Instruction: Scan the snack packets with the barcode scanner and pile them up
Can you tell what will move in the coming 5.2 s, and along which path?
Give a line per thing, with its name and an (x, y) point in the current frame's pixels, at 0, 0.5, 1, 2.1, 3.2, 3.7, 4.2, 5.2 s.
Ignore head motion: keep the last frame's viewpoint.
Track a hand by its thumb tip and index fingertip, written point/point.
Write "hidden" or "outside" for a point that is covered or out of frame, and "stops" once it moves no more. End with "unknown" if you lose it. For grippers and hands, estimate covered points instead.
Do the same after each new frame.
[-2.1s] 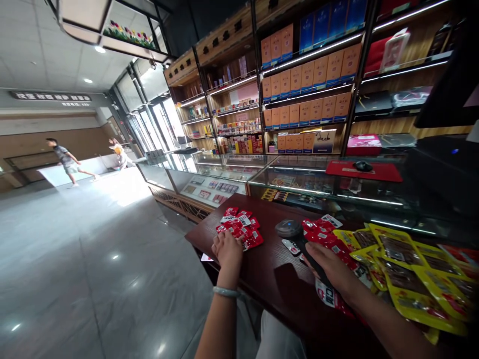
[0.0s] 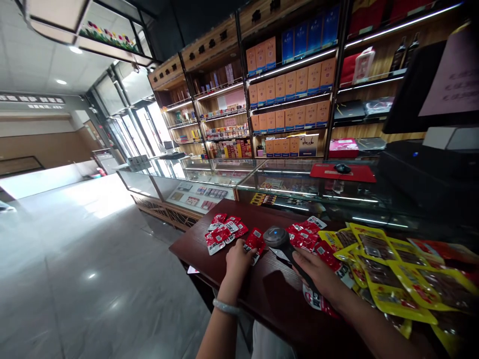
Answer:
gray handheld barcode scanner: (284, 245) (296, 241) (290, 245) (295, 243) (271, 246) (282, 242) (279, 240) (291, 241)
red and white snack packet: (254, 244) (272, 243) hidden hidden hidden hidden hidden hidden
red and white snack packet: hidden (220, 237) (220, 233) (274, 242) hidden hidden hidden hidden
red and white snack packet: hidden hidden hidden (219, 241) (236, 237) (260, 235) hidden hidden
red and white snack packet: hidden hidden hidden hidden hidden (231, 232) (228, 227) (265, 239)
left hand: (254, 249)/(246, 244) (276, 248)/(268, 240) (228, 232)/(220, 231) (272, 230)/(271, 226) (240, 241)/(226, 225) (261, 240)/(251, 220) (240, 233)/(232, 230) (267, 248)/(257, 241)
right hand: (292, 251)/(285, 253) (302, 248)/(298, 253) (296, 253)/(291, 251) (302, 250)/(297, 251) (277, 252)/(272, 250) (289, 248)/(290, 261) (286, 246)/(285, 257) (297, 247)/(291, 252)

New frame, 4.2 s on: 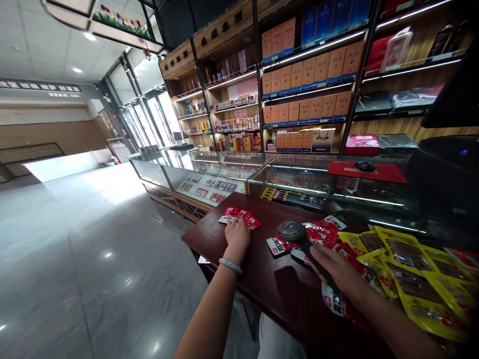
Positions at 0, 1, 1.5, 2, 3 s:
gray handheld barcode scanner: (299, 239) (314, 241) (314, 236) (286, 233) (344, 237)
red and white snack packet: (241, 221) (281, 236) (296, 238) hidden hidden
red and white snack packet: (251, 222) (251, 222) (251, 222) (245, 216) (321, 230)
left hand: (253, 228)/(244, 224) (282, 246)/(271, 238) (298, 236)/(297, 226) (248, 224)/(240, 217) (309, 234)/(303, 224)
right hand: (309, 247)/(306, 257) (323, 249)/(313, 253) (323, 243)/(316, 249) (293, 238)/(293, 249) (353, 247)/(343, 247)

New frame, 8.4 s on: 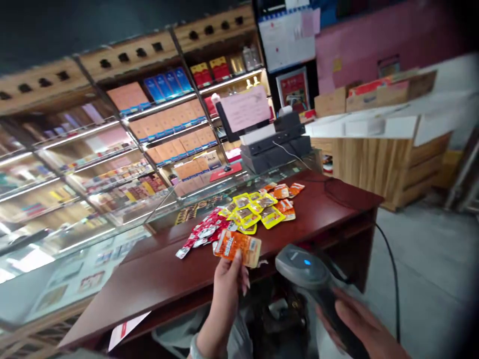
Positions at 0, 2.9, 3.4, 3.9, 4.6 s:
gray handheld barcode scanner: (318, 286) hidden hidden (179, 219) (180, 218)
red and white snack packet: hidden (190, 250) (190, 250) (190, 250) (174, 240)

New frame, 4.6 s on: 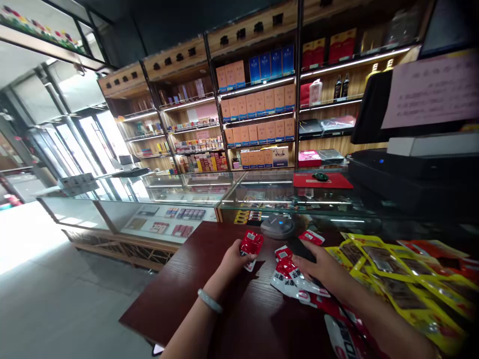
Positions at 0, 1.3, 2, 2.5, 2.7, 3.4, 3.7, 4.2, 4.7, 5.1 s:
gray handheld barcode scanner: (289, 236) (303, 245) (288, 262) (296, 252) (301, 244) (315, 243) (311, 247) (311, 246) (306, 247) (301, 249)
red and white snack packet: (251, 247) (223, 251) (223, 251) (223, 251) (223, 251) (223, 251) (223, 251) (223, 251) (223, 251) hidden
red and white snack packet: (284, 258) (293, 262) (253, 259) (226, 253) (234, 254) (233, 255) (233, 255) (233, 255) (233, 255) hidden
red and white snack packet: hidden hidden hidden hidden hidden (294, 264) (298, 269) (300, 266) (273, 248) (235, 250)
left hand: (254, 256)/(247, 250) (288, 261)/(277, 266) (244, 252)/(243, 252) (214, 252)/(212, 246) (227, 248)/(222, 239) (306, 282)/(279, 262) (306, 286)/(288, 277) (301, 277)/(288, 271) (271, 259)/(265, 259) (244, 253)/(236, 247)
right hand: (291, 255)/(286, 245) (311, 266)/(302, 255) (297, 284)/(290, 275) (302, 272)/(294, 260) (309, 266)/(300, 254) (325, 263)/(313, 249) (323, 267)/(311, 250) (324, 267)/(313, 257) (317, 268)/(306, 252) (312, 270)/(301, 252)

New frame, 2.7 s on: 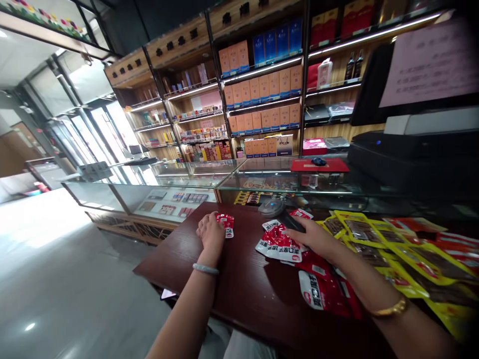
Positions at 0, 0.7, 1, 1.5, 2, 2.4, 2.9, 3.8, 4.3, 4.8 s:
gray handheld barcode scanner: (281, 213) (294, 213) (290, 216) (290, 216) (286, 216) (281, 217) (284, 216) (281, 220) stops
red and white snack packet: hidden (278, 234) (281, 237) (282, 234) (259, 219) (226, 221) (220, 226) stops
red and white snack packet: hidden hidden hidden hidden hidden (266, 241) (263, 231) (249, 223) (236, 219) (242, 220)
left hand: (220, 221)/(217, 214) (286, 247)/(265, 233) (287, 251)/(272, 245) (283, 244)/(273, 240) (259, 230)/(254, 230) (235, 225)/(229, 220) (260, 224)/(258, 215) (254, 235)/(244, 223) (235, 226)/(224, 222) (264, 234)/(253, 232)
right hand: (285, 230)/(281, 223) (299, 228)/(293, 219) (298, 231)/(291, 220) (298, 231)/(292, 225) (291, 230)/(286, 221) (287, 232)/(282, 221) (289, 231)/(284, 223) (287, 235)/(283, 222) (284, 237)/(280, 226) (290, 237)/(285, 225)

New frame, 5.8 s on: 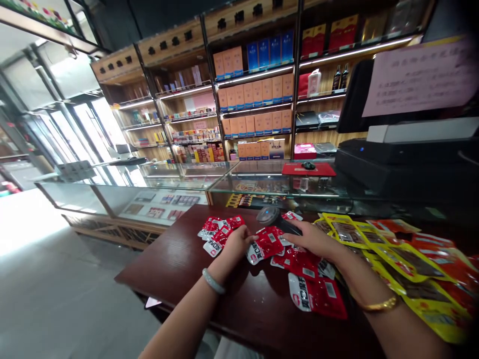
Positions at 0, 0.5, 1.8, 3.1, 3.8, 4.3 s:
gray handheld barcode scanner: (277, 220) (278, 218) (266, 229) (275, 261) (236, 256) (300, 255)
red and white snack packet: (263, 245) (261, 242) (206, 224) stops
red and white snack packet: hidden (281, 254) (281, 254) (238, 247) (194, 250) (193, 250)
left hand: (255, 237)/(249, 238) (254, 237)/(256, 234) (213, 229)/(207, 222) (243, 266)/(232, 253) (194, 256)/(182, 249) (271, 241)/(270, 228)
right hand: (283, 236)/(277, 225) (284, 233)/(279, 221) (267, 243)/(266, 234) (277, 277)/(274, 265) (236, 274)/(236, 255) (304, 272)/(298, 257)

